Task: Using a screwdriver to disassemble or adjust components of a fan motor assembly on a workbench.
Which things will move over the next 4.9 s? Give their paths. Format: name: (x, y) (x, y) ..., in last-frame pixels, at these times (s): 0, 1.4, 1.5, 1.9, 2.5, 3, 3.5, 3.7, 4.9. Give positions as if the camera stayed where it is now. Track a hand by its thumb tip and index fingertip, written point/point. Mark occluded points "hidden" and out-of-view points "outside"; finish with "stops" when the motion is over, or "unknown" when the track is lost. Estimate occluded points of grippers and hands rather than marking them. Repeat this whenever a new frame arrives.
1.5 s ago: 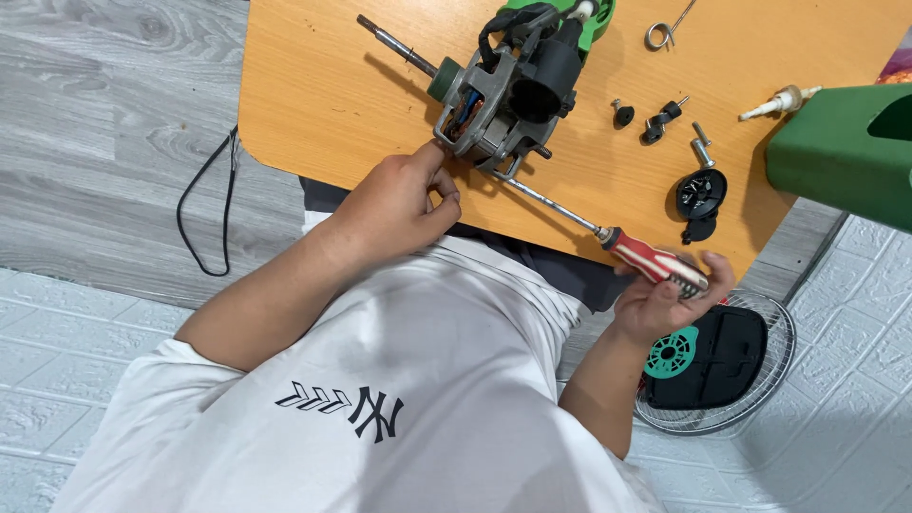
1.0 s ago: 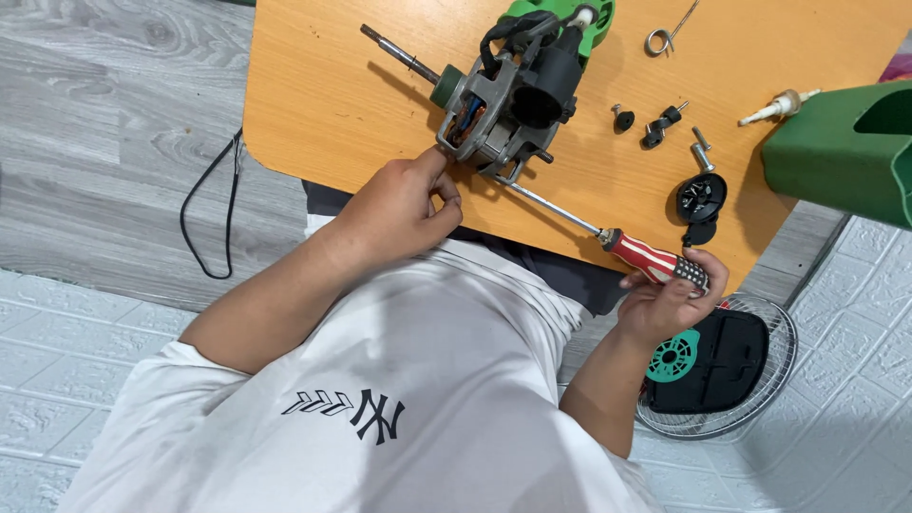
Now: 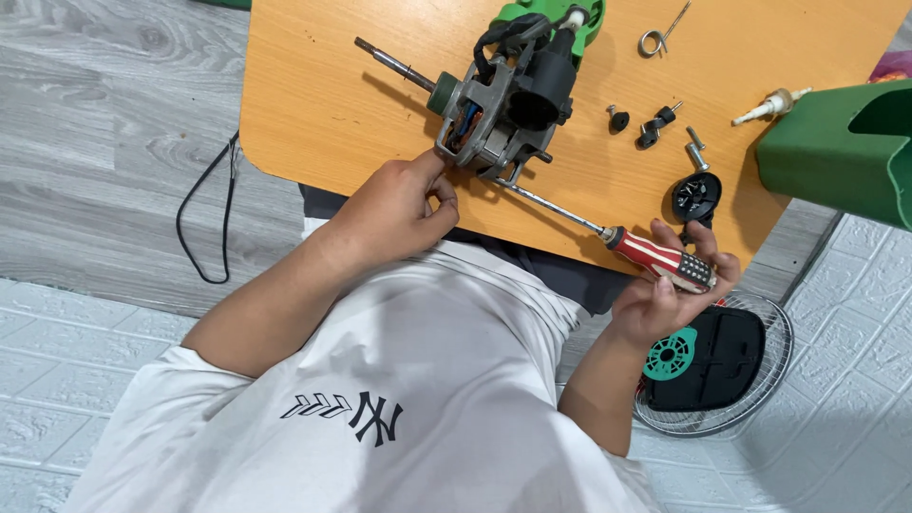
right hand: (664, 275)/(719, 260) (708, 290)/(707, 256) (677, 274)/(712, 251) (664, 280)/(702, 254) (701, 288)/(705, 259) (659, 277)/(708, 252) (687, 285)/(736, 266) (665, 280)/(749, 254) (672, 293)/(735, 282)

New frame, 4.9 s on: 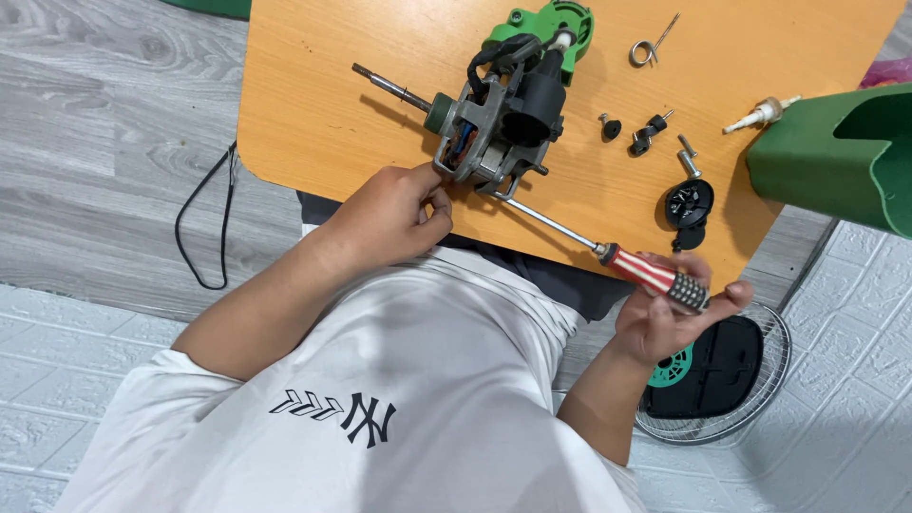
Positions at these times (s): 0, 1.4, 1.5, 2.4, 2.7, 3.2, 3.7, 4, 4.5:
left hand: (444, 213)/(442, 210) (450, 234)/(450, 214) (455, 231)/(449, 215) (464, 207)/(449, 195) (463, 208)/(449, 195) stops
right hand: (665, 301)/(728, 290) (679, 297)/(730, 283) (696, 295)/(716, 280) (693, 288)/(700, 259) (692, 288)/(692, 264) (701, 283)/(686, 256) (687, 279)/(702, 253) (683, 280)/(696, 262) (696, 277)/(699, 260)

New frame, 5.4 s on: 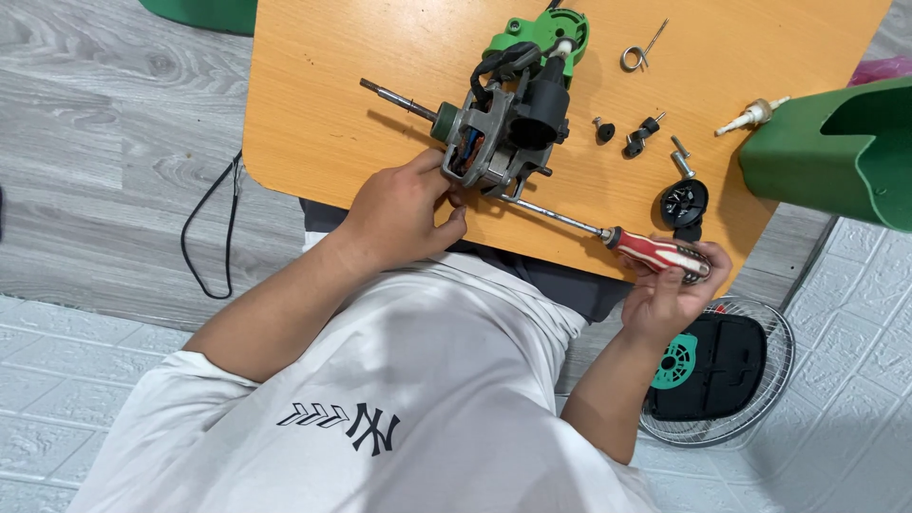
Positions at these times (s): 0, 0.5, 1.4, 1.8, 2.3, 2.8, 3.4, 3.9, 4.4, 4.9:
right hand: (679, 268)/(704, 251) (685, 271)/(704, 256) (661, 276)/(718, 256) (678, 269)/(688, 255) (667, 269)/(705, 252) (705, 278)/(681, 256) (695, 279)/(675, 262) (642, 293)/(679, 267) (677, 281)/(663, 268) (646, 295)/(710, 254)

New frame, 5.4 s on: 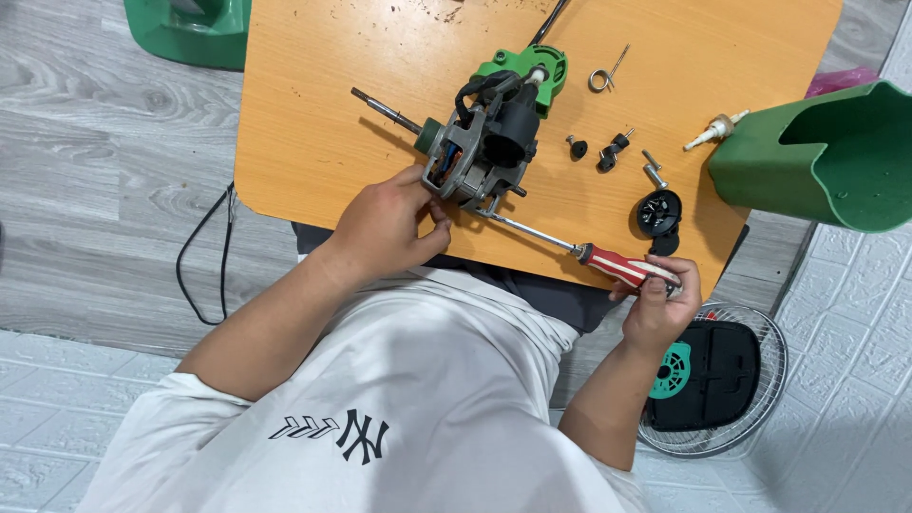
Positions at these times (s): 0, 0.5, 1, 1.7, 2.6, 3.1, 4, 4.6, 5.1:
screwdriver with American flag handle: (584, 254) (583, 258) (578, 258) (603, 277) (725, 275) (717, 274) (663, 314) (621, 315) (621, 309)
fan motor assembly with green bracket: (483, 141) (482, 142) (481, 141) (474, 146) (435, 134) (418, 116) stops
thin metal screw: (651, 160) (651, 160) (651, 160) (651, 160) (651, 160) (651, 160) (536, 209) (478, 242) (477, 244)
left hand: (444, 225)/(435, 224) (445, 224)/(435, 223) (445, 223)/(433, 222) (441, 222)/(432, 223) (437, 175)/(415, 105) (418, 155)/(392, 80) (491, 282)/(485, 247) (483, 247)/(499, 244) (479, 243)/(479, 238)
right hand: (651, 281)/(644, 263) (664, 277)/(654, 257) (623, 287)/(633, 268) (645, 316)/(672, 294) (762, 333)/(786, 328) (761, 330)/(784, 328) (729, 384)/(758, 361) (699, 368)/(719, 340) (698, 352)/(718, 329)

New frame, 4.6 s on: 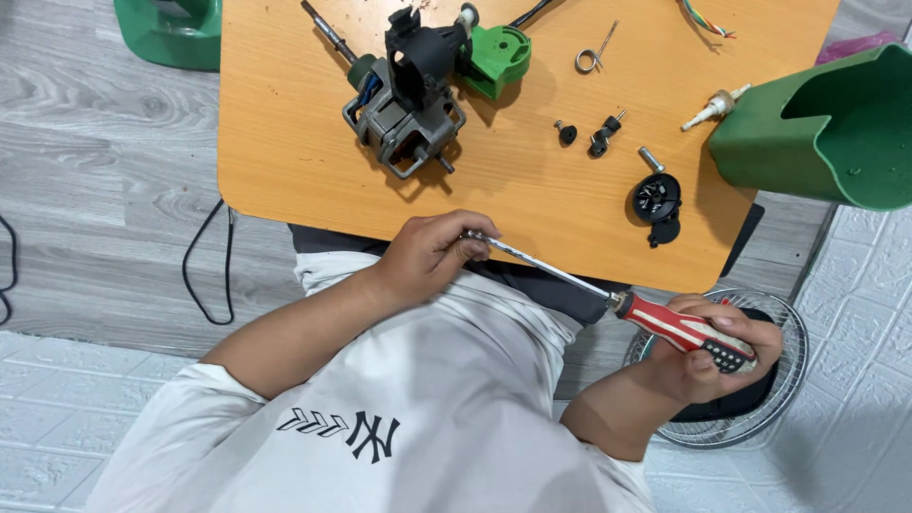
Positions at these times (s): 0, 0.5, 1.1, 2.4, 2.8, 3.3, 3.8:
screwdriver with American flag handle: (624, 305) (625, 298) (621, 290) (611, 295) (602, 299) (602, 291) (590, 273)
thin metal screw: (472, 234) (471, 235) (467, 230) (468, 238) (462, 234) (455, 230) (449, 226)
left hand: (477, 238)/(493, 235) (471, 235)/(473, 229) (466, 231)/(470, 226) (463, 235)/(464, 234) (465, 236)/(468, 237) (473, 241)/(480, 240) (471, 253)/(469, 199)
right hand: (707, 359)/(729, 329) (706, 342)/(728, 317) (702, 325)/(719, 303) (682, 337)/(707, 316) (653, 360)/(670, 314) (670, 327)/(680, 304) (660, 296)/(665, 280)

